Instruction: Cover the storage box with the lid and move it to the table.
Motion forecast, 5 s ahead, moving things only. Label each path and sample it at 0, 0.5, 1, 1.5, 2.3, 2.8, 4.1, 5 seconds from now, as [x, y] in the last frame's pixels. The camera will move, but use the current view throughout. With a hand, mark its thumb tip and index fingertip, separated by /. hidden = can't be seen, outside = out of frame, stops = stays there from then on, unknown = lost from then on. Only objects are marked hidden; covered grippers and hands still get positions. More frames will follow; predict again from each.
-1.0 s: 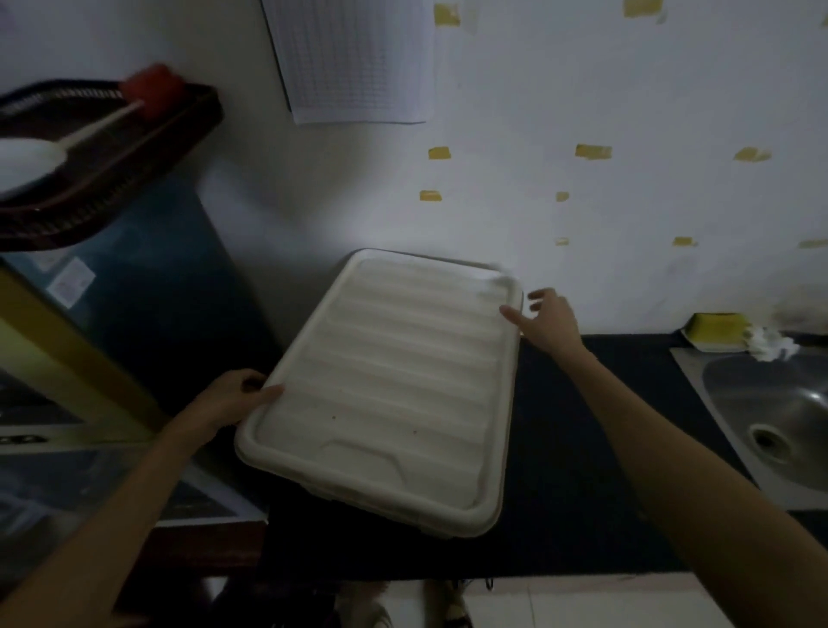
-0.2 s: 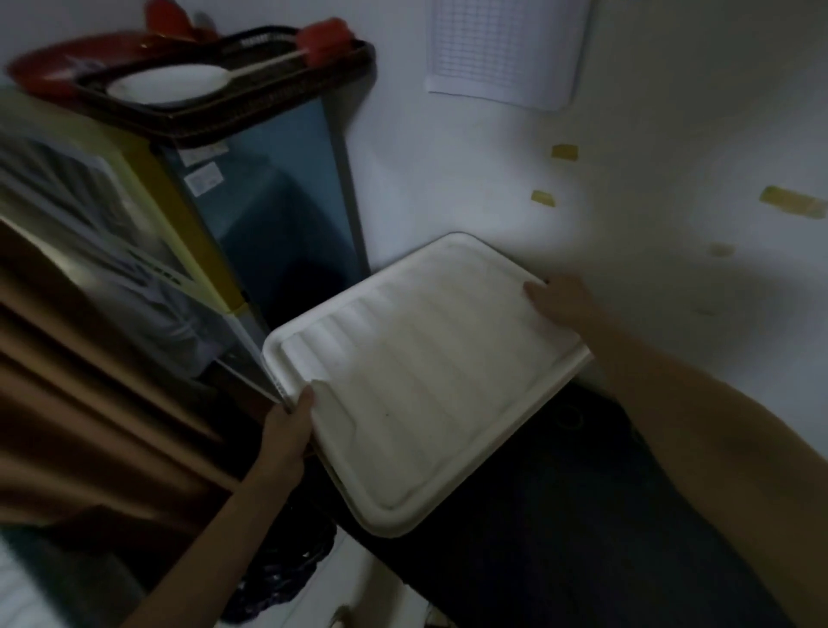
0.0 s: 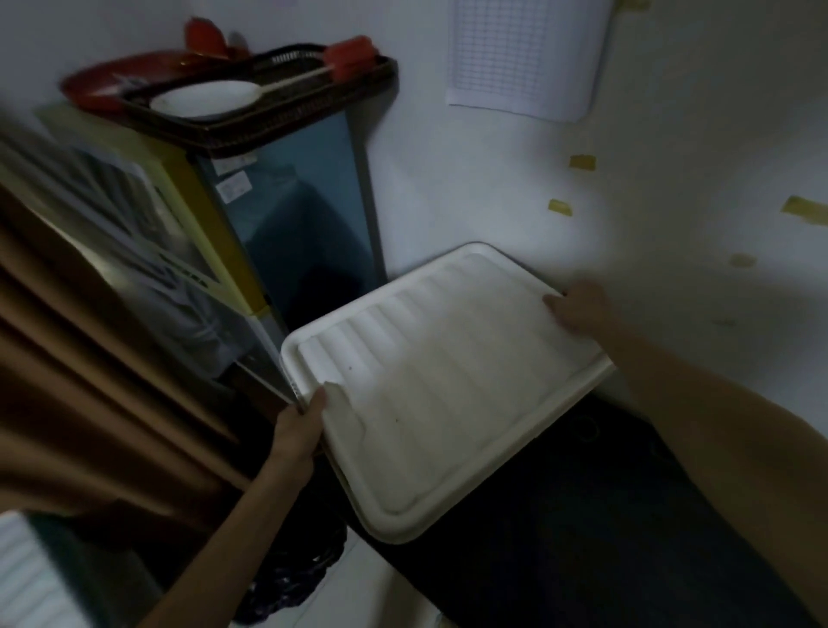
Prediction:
white plastic storage box with ribbed lid: [442, 378] [367, 429] outside outside outside outside outside outside
left hand: [324, 387]/[327, 400] [203, 451]/[215, 462] outside outside outside outside outside outside
right hand: [546, 294]/[570, 302] [492, 333]/[512, 335] [228, 470]/[289, 442] outside outside outside outside outside

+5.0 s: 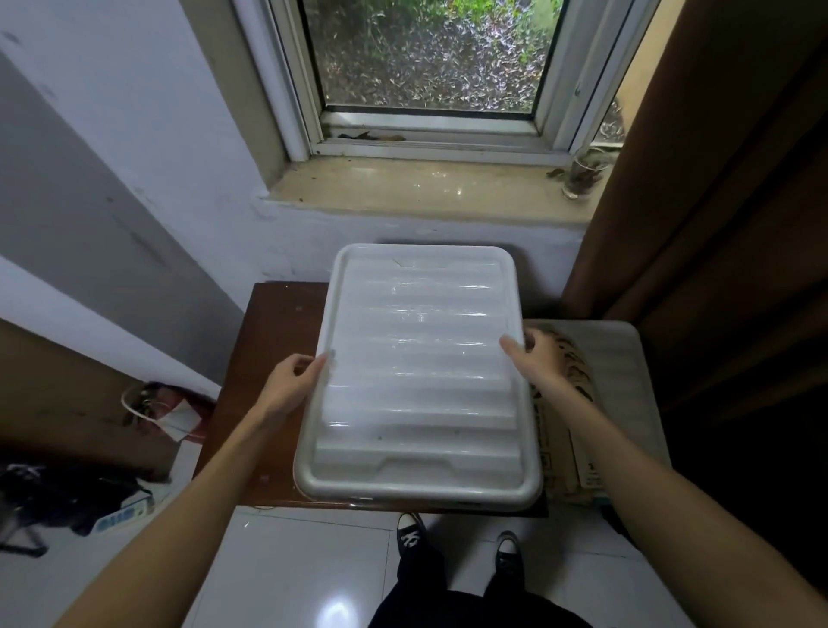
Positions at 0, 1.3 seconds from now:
left hand: [328, 355]/[318, 364] [329, 350]/[300, 349]
right hand: [503, 336]/[518, 335] [515, 337]/[534, 335]

